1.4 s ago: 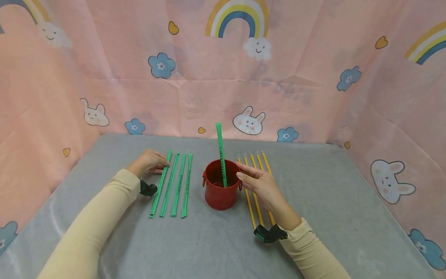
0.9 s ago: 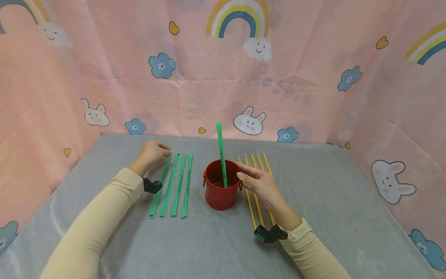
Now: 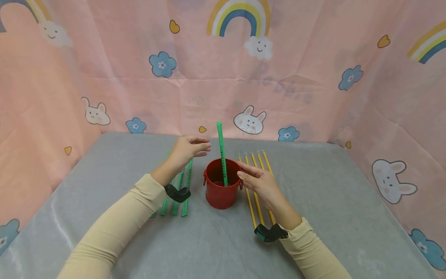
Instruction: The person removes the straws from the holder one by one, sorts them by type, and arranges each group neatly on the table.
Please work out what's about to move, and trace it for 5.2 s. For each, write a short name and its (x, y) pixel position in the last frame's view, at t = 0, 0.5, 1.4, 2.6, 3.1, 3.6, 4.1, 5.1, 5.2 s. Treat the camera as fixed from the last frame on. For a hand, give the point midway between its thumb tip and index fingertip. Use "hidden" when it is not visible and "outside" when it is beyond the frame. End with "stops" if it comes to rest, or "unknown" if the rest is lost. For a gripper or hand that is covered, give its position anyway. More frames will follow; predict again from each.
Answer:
green wrapped straw: (223, 159) (223, 159) (223, 159) (206, 135) (187, 125) (163, 126) (159, 141) (155, 168) (155, 170)
left hand: (216, 142) (226, 143) (230, 144) (208, 116) (187, 104) (165, 107) (164, 122) (169, 146) (169, 149)

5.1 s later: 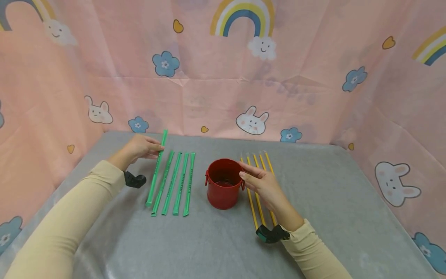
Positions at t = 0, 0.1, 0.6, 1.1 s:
green wrapped straw: (157, 167) (157, 170) (156, 176) (154, 181)
left hand: (171, 146) (171, 149) (171, 157) (170, 161)

